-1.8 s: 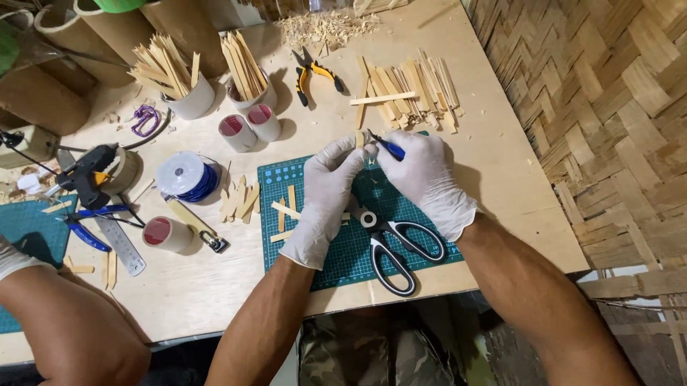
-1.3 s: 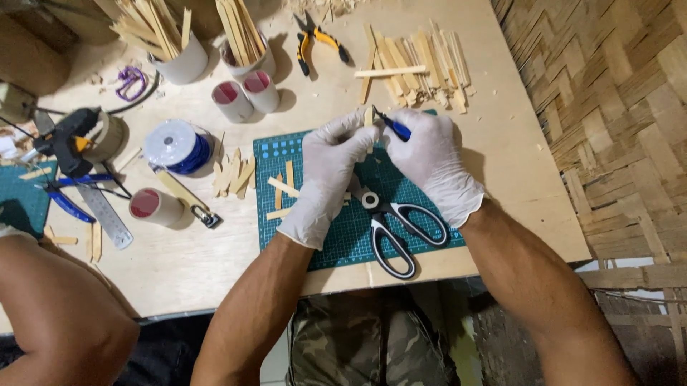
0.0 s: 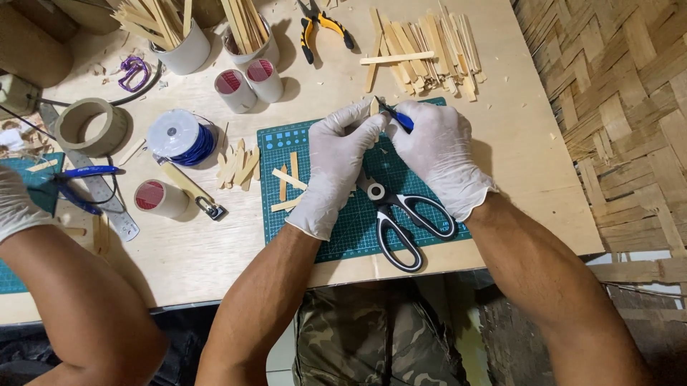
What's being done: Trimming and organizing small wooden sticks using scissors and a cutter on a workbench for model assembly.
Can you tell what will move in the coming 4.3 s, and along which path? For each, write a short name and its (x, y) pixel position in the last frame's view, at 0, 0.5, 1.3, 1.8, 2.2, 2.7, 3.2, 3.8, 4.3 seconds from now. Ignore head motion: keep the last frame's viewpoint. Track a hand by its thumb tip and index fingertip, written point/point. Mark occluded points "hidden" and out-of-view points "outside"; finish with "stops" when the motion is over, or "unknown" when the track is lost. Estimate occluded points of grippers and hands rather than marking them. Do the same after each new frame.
blue-handled cutter: (399, 118) (400, 117) (397, 117) (410, 103) (411, 100) (410, 97) (414, 94) (423, 91) (422, 96)
short wooden stick: (374, 108) (376, 108) (374, 107) (321, 89) hidden hidden hidden hidden hidden
pale wooden stick: (290, 179) (290, 179) (290, 179) (290, 179) (290, 179) (331, 148) (377, 114) (397, 113) (381, 109)
left hand: (387, 115)/(379, 102) (387, 115)/(378, 97) (380, 114)/(376, 107) (328, 99)/(322, 87) (245, 170)/(239, 146) (293, 173)/(293, 168) (365, 123)/(367, 108) (375, 127)/(390, 121) (376, 127)/(384, 124)
right hand: (387, 123)/(396, 113) (388, 120)/(399, 117) (384, 120)/(395, 118) (390, 99)/(405, 104) (395, 96)/(407, 99) (392, 96)/(409, 101) (377, 101)/(381, 105) (393, 99)/(396, 114) (386, 104)/(381, 94)

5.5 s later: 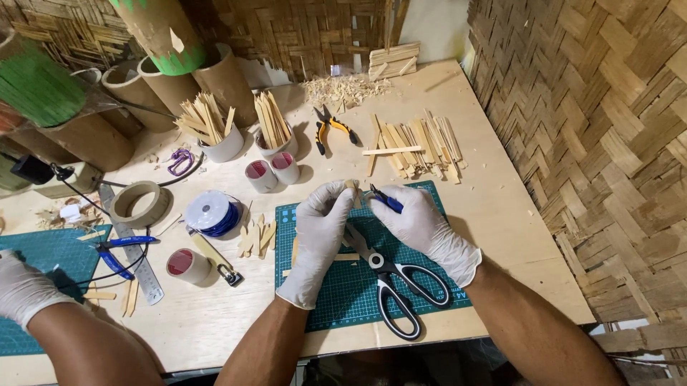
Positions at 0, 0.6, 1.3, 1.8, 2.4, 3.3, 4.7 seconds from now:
pale wooden stick: (354, 193) (365, 198) (365, 201) (367, 201) (372, 203) (366, 197) (362, 194)
left hand: (355, 191)/(356, 187) (373, 205)/(368, 191) (371, 204)/(366, 190) (373, 207)/(370, 195) (367, 203)/(366, 201) (372, 203)/(370, 200) (374, 203)/(366, 191)
right hand: (366, 198)/(369, 200) (380, 203)/(374, 188) (381, 202)/(379, 191) (374, 208)/(387, 202) (382, 200)/(388, 200) (379, 199)/(386, 195) (378, 205)/(380, 193)

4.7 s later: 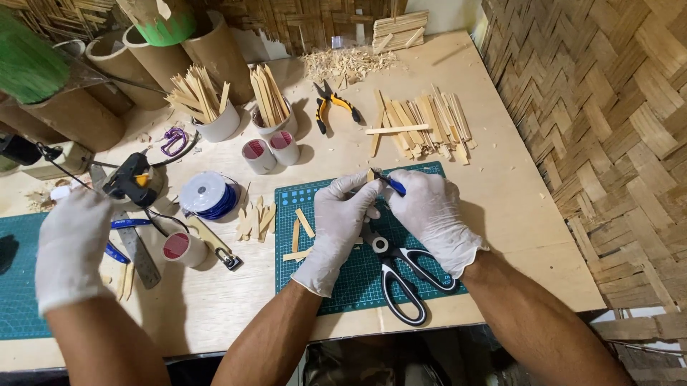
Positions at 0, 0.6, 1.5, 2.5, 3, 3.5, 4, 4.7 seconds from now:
blue-handled cutter: (393, 184) (393, 182) (394, 176) (406, 162) (405, 163) (402, 166) stops
short wooden stick: (305, 223) (305, 223) (305, 223) (305, 223) (314, 224) (300, 191) (269, 197) hidden
left hand: (382, 186)/(373, 173) (382, 182)/(377, 176) (374, 178)/(374, 185) (275, 218)/(275, 209) (296, 236)/(298, 231) (303, 195)/(296, 179) (271, 197)/(270, 195) (279, 219)/(270, 212)
right hand: (385, 187)/(387, 175) (386, 186)/(396, 183) (384, 174)/(398, 173) (395, 162)/(407, 162) (393, 164)/(406, 164) (389, 167)/(404, 170) stops

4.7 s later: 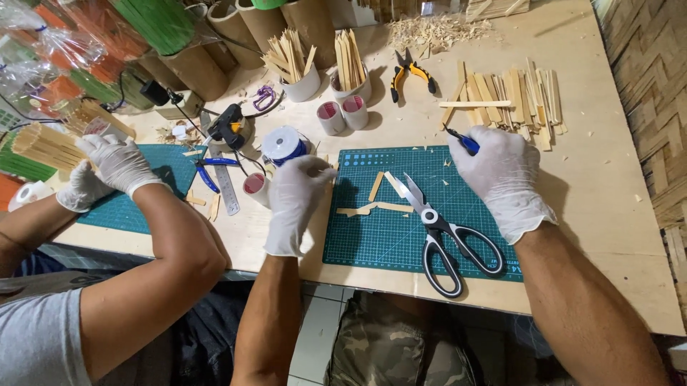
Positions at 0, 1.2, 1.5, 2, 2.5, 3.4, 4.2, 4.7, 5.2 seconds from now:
blue-handled cutter: (466, 142) (452, 154) (452, 160) stops
orange-brown wooden stick: (376, 187) (420, 151) (418, 153) (418, 156) (423, 156) stops
left hand: (338, 174)/(332, 168) (424, 150)/(424, 141) (428, 157)/(428, 141) (427, 161)/(429, 146) (427, 159)/(428, 147) (428, 160)/(429, 147) stops
right hand: (451, 140)/(466, 145) (437, 153)/(451, 151) (436, 161)/(445, 155) (439, 158)/(444, 151) (443, 161)/(451, 154) (440, 161)/(447, 152) (442, 162)/(448, 154) (443, 162)/(448, 156) (441, 163)/(451, 164)

